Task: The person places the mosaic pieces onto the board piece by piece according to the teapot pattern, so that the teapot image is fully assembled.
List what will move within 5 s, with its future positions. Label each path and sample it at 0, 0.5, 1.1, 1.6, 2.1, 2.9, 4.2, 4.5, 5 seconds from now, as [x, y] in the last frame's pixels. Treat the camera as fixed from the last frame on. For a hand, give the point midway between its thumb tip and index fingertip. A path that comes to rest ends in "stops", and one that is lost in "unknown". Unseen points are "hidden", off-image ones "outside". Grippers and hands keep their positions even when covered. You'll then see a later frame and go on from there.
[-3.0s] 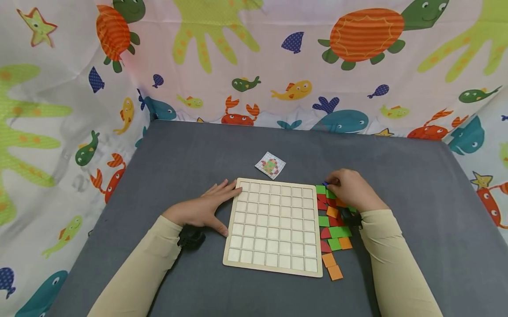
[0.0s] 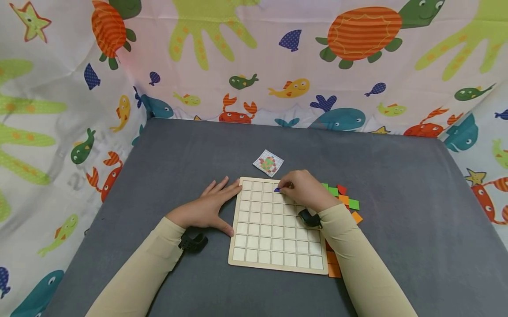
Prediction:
orange square tile: [331, 210] [331, 210] [331, 210] [333, 209] [333, 210] [333, 212] [309, 202] [293, 197] [279, 196]
right hand: [280, 190] [296, 184] [319, 194] [333, 209] [332, 211] [335, 215] [311, 202] [295, 197] [281, 195]

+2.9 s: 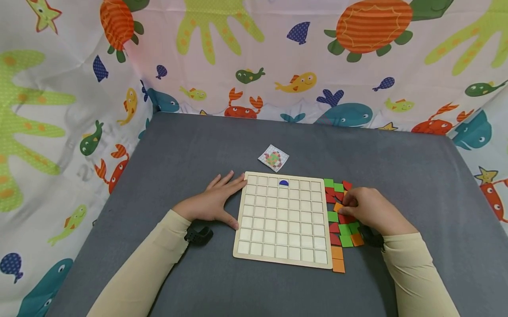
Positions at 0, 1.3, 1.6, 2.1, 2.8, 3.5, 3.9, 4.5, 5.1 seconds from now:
orange square tile: [338, 208] [314, 197] [298, 192] [284, 191] stops
right hand: [341, 211] [316, 197] [300, 192] [286, 190] [285, 192] [289, 183] [288, 184] [301, 183] [332, 179]

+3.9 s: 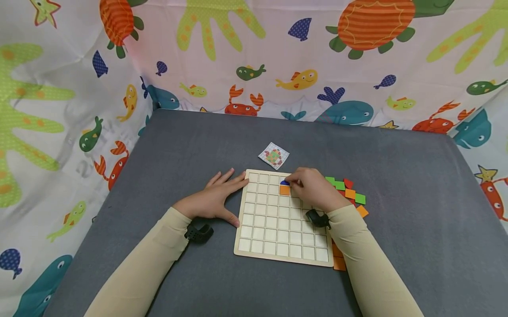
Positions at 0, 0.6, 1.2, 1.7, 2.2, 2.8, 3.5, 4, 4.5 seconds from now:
red quarter-circle tile: [348, 183] [348, 183] [347, 183] [347, 182] [348, 181] [335, 179] [297, 179] [276, 184] [273, 189]
right hand: [288, 182] [301, 181] [333, 177] [345, 180] [346, 182] [335, 178] [301, 178] [280, 183] [277, 187]

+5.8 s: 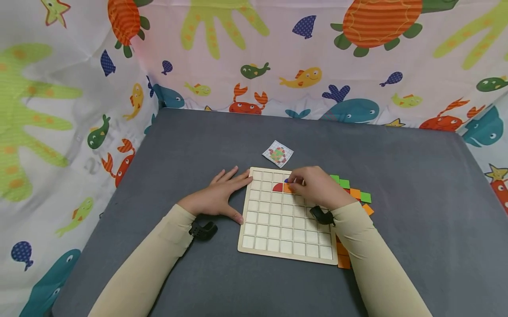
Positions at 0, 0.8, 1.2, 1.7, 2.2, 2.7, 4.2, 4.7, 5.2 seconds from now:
red quarter-circle tile: hidden hidden [335, 195] [336, 195] [338, 189] [317, 189] [299, 190] stops
right hand: [290, 186] [331, 191] [333, 193] [333, 197] [338, 193] [318, 189] [298, 189] [319, 182] [336, 175]

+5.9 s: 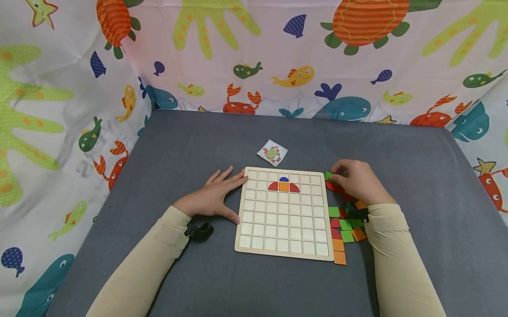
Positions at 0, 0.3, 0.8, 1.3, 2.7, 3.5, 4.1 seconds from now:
green square tile: [329, 176] [327, 178] [315, 183] [299, 193] [295, 198] stops
right hand: [330, 175] [326, 177] [315, 181] [301, 192] [302, 196] [338, 178] [340, 182]

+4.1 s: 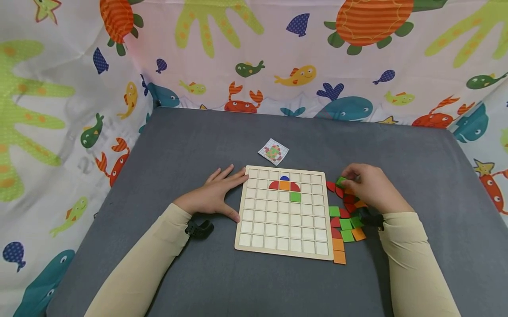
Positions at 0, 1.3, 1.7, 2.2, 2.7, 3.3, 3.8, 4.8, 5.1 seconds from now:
green square tile: [341, 182] [284, 196] stops
green square tile: [360, 194] [360, 194] [360, 194] [360, 194] [360, 193] [360, 193] [359, 192] [350, 176] [334, 174]
right hand: [341, 182] [284, 194] [283, 195] [298, 191] [333, 183] [358, 189] [358, 194] [350, 177] [335, 174]

